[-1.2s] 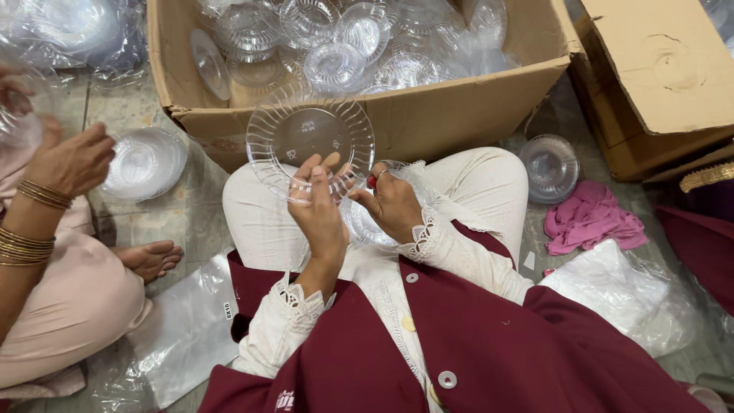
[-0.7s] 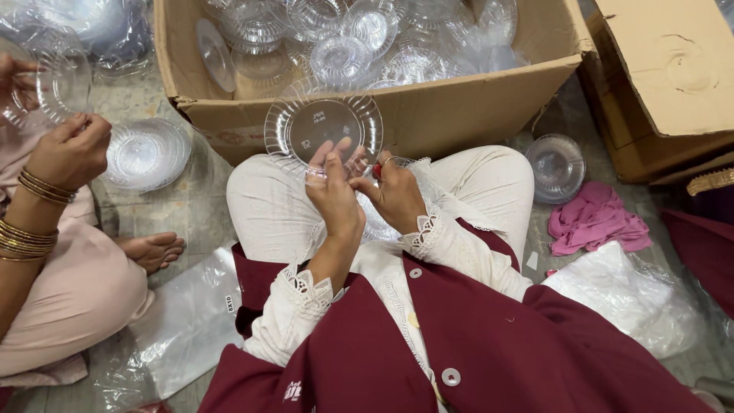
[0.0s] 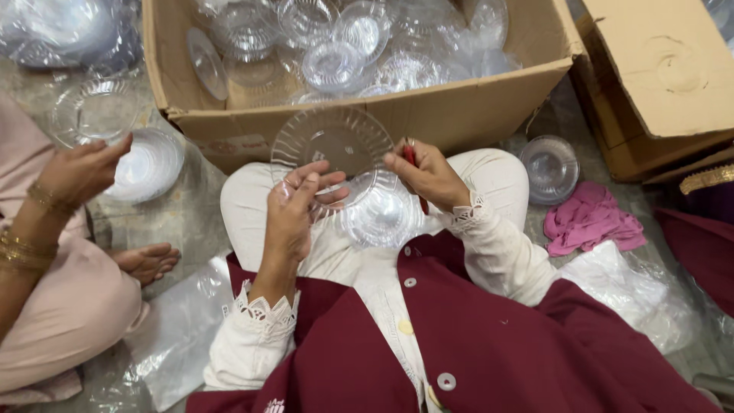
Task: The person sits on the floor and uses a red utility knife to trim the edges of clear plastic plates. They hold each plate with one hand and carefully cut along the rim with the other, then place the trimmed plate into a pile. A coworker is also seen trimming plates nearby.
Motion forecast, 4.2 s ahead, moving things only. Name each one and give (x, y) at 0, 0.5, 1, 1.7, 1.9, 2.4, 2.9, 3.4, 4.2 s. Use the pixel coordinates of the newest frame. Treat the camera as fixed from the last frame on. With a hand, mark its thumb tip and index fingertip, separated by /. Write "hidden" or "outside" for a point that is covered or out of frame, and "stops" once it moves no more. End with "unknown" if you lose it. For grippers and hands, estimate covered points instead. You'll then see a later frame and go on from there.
clear plastic plate: (333, 155) (329, 173) (324, 165) (326, 155) (325, 144) (346, 122) (367, 124) (515, 106) (533, 107)
red utility knife: (409, 157) (402, 173) (401, 172) (399, 170) (397, 171) (413, 165) (426, 164) (540, 168) (536, 168)
left hand: (314, 175)/(325, 167) (307, 187)/(318, 183) (302, 179)/(314, 171) (306, 169)/(316, 161) (306, 161)/(314, 152) (327, 144)/(335, 133) (350, 133)/(357, 122) (494, 116)/(500, 111) (524, 117)/(523, 114)
right hand: (394, 160)/(399, 164) (388, 220)/(398, 176) (382, 217)/(401, 170) (379, 205)/(396, 165) (375, 195)/(391, 166) (390, 184)/(406, 157) (396, 175)/(423, 154) (507, 165)/(539, 164) (527, 160)/(529, 168)

